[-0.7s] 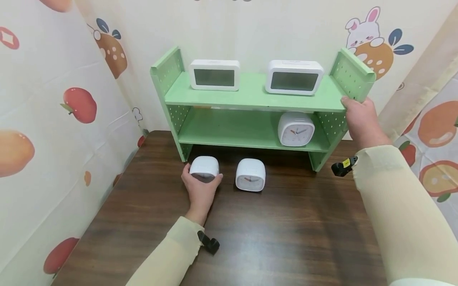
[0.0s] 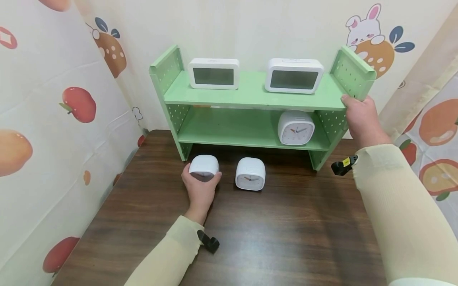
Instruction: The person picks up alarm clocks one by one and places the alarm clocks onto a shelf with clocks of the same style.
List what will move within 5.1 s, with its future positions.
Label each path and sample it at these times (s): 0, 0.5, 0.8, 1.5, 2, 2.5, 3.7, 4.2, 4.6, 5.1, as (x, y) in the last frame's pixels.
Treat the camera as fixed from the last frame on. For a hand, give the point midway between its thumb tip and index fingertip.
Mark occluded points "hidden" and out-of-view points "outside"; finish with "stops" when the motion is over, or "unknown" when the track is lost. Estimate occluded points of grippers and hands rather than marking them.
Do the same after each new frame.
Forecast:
white rounded square analog alarm clock: (204, 166) (203, 164) (196, 148) (197, 119) (201, 120) stops

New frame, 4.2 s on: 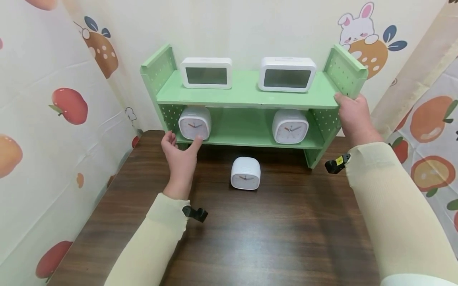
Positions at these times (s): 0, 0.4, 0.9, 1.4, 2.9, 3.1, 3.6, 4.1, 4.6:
white rounded square analog alarm clock: (245, 173) (245, 173) (245, 173) (246, 170) (247, 169) (245, 168) (243, 161) (238, 142) (239, 126)
left hand: (183, 133) (200, 149) (227, 162) (247, 167) (249, 168) (247, 168) (244, 160) (239, 140) (241, 122)

